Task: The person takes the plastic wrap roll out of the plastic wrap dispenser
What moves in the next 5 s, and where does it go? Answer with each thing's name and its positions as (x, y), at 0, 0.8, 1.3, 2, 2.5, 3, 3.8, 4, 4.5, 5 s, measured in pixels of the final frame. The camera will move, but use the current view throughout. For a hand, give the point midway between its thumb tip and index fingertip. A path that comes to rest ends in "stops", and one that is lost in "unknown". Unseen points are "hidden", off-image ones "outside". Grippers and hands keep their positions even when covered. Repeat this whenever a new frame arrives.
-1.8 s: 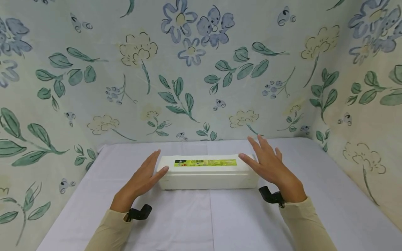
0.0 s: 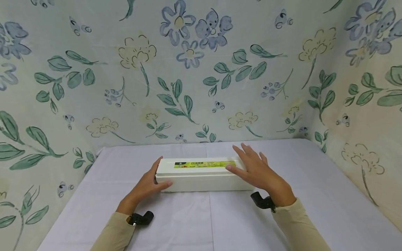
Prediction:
right hand: (234, 157) (227, 164) (225, 166) (220, 168) (218, 168) (218, 169) (216, 172) (216, 171) (216, 171) (218, 167)

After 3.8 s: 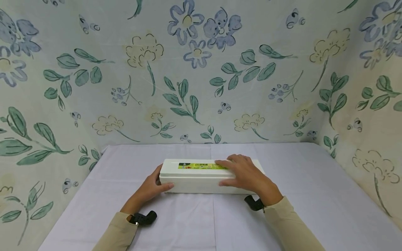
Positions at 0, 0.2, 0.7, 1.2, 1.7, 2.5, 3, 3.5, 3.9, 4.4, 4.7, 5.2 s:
white dispenser lid with yellow-green label: (212, 167) (212, 168) (212, 167) (215, 163) (219, 160) (226, 160) (230, 159) (237, 156) (243, 153) (251, 153) (253, 152) (259, 150)
right hand: (221, 174) (221, 174) (221, 173) (223, 170) (228, 167) (234, 166) (238, 165) (244, 162) (251, 160) (258, 159) (262, 158) (270, 156)

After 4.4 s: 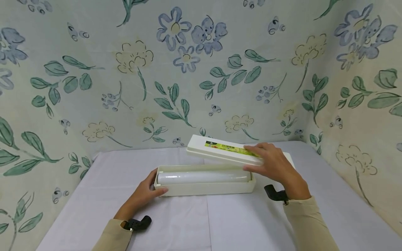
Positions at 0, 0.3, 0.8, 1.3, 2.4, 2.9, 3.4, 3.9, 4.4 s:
white dispenser lid with yellow-green label: (241, 152) (243, 152) (248, 149) (254, 148) (261, 149) (263, 149) (271, 148) (274, 150) (275, 149)
right hand: (248, 158) (251, 157) (259, 154) (266, 153) (270, 153) (272, 154) (279, 152) (281, 154) (283, 154)

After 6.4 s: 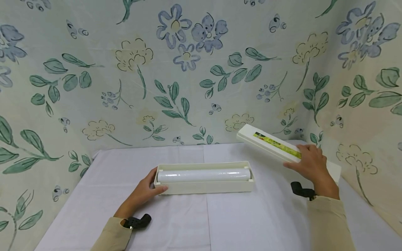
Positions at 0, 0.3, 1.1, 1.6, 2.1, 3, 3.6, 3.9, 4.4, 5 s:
white dispenser lid with yellow-green label: (287, 150) (287, 151) (292, 155) (296, 158) (295, 160) (293, 163) stops
right hand: (294, 155) (294, 156) (298, 159) (301, 161) (297, 163) (296, 168) stops

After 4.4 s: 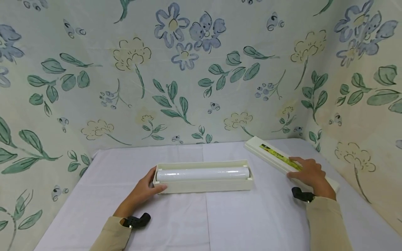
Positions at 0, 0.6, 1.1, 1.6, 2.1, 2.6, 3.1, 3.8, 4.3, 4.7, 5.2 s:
right hand: (295, 168) (294, 167) (294, 167) (294, 168) (295, 164) (291, 158) (284, 155) (268, 155) (261, 157) (258, 157) (255, 158)

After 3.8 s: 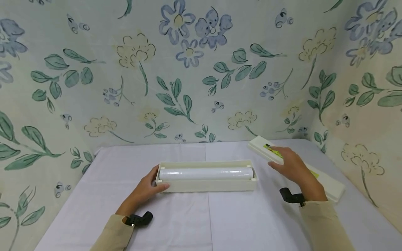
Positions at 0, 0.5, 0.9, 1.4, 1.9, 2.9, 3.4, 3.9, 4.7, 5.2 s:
right hand: (273, 156) (265, 158) (263, 157) (260, 158) (252, 163) (240, 171) (239, 172) (236, 172) stops

